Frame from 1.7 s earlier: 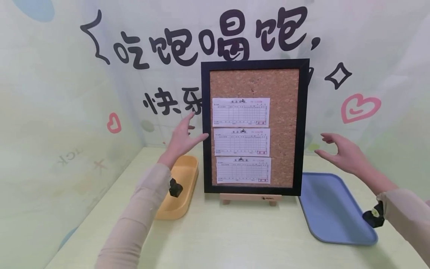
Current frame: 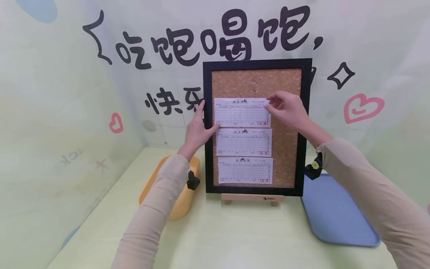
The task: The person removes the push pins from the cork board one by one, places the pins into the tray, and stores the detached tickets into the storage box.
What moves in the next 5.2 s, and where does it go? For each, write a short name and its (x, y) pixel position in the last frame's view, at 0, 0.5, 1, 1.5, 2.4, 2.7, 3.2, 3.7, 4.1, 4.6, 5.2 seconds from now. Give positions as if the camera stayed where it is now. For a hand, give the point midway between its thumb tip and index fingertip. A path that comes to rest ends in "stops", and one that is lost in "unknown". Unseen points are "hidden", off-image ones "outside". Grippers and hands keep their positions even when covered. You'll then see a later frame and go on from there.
small dark push pin: (245, 100) (245, 100) (245, 99) (245, 99) (246, 100) (245, 99) (245, 100) (245, 100) (245, 99) (249, 102) (257, 109)
right hand: (261, 104) (247, 100) (240, 100) (240, 100) (240, 100) (240, 100) (240, 100) (240, 101) (240, 101) (243, 104) (251, 111)

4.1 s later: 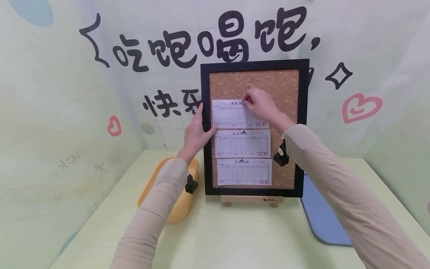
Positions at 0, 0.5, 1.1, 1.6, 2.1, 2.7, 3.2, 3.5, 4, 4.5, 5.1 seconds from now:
white paper ticket: (241, 114) (241, 114) (241, 114) (241, 114) (241, 114) (241, 114) (241, 114) (241, 114) (234, 113) (218, 114) (191, 127)
small dark push pin: (243, 101) (247, 103) (255, 110) (255, 110) (255, 110) (254, 110) (254, 110) (254, 109) (259, 111) (274, 118) (295, 133)
left hand: (203, 115) (203, 114) (202, 111) (208, 103) (208, 103) (212, 106) (209, 103) (209, 103) (202, 104) (184, 108) (156, 128)
right hand: (238, 102) (241, 106) (249, 112) (250, 113) (249, 113) (249, 113) (249, 112) (249, 112) (254, 113) (267, 119) (288, 136)

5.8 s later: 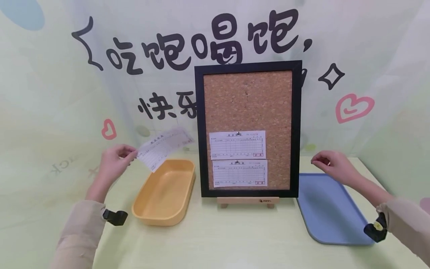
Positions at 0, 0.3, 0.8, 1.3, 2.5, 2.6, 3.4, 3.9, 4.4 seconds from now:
white paper ticket: (163, 148) (162, 156) (165, 173) (171, 180) (176, 190) (178, 190) (179, 188) (176, 186) (176, 186)
small dark push pin: (312, 161) (312, 170) (315, 183) (316, 190) (312, 202) (312, 203) stops
left hand: (132, 152) (132, 164) (137, 182) (146, 190) (157, 200) (158, 202) (159, 200) (159, 188) (186, 155)
right hand: (305, 163) (307, 171) (309, 184) (311, 191) (305, 203) (305, 204) (307, 204) (309, 187) (295, 163)

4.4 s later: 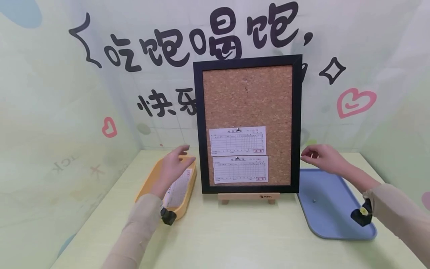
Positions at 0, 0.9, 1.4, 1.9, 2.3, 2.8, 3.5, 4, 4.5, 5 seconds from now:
left hand: (186, 152) (200, 140) stops
right hand: (296, 159) (265, 138) (241, 133) (234, 130) stops

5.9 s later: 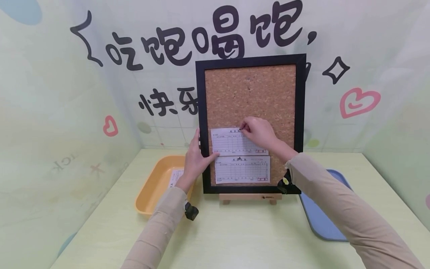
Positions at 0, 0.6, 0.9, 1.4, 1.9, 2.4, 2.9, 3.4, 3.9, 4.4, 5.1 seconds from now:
small dark push pin: (241, 129) (241, 130) (241, 129) (241, 129) (244, 130) (251, 134) (256, 138) stops
left hand: (203, 140) (203, 140) (203, 140) (203, 140) (203, 140) (203, 140) (201, 140) (201, 133) (205, 133) (208, 132) (211, 134)
right hand: (236, 129) (235, 130) (236, 129) (236, 130) (238, 133) (244, 137) (249, 141) stops

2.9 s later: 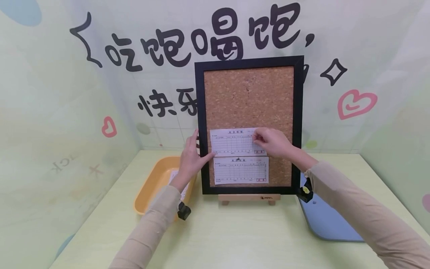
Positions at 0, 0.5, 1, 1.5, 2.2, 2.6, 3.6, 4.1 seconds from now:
left hand: (200, 141) (200, 134) (204, 133) (207, 133) (210, 135) (209, 133) (210, 132) (203, 130)

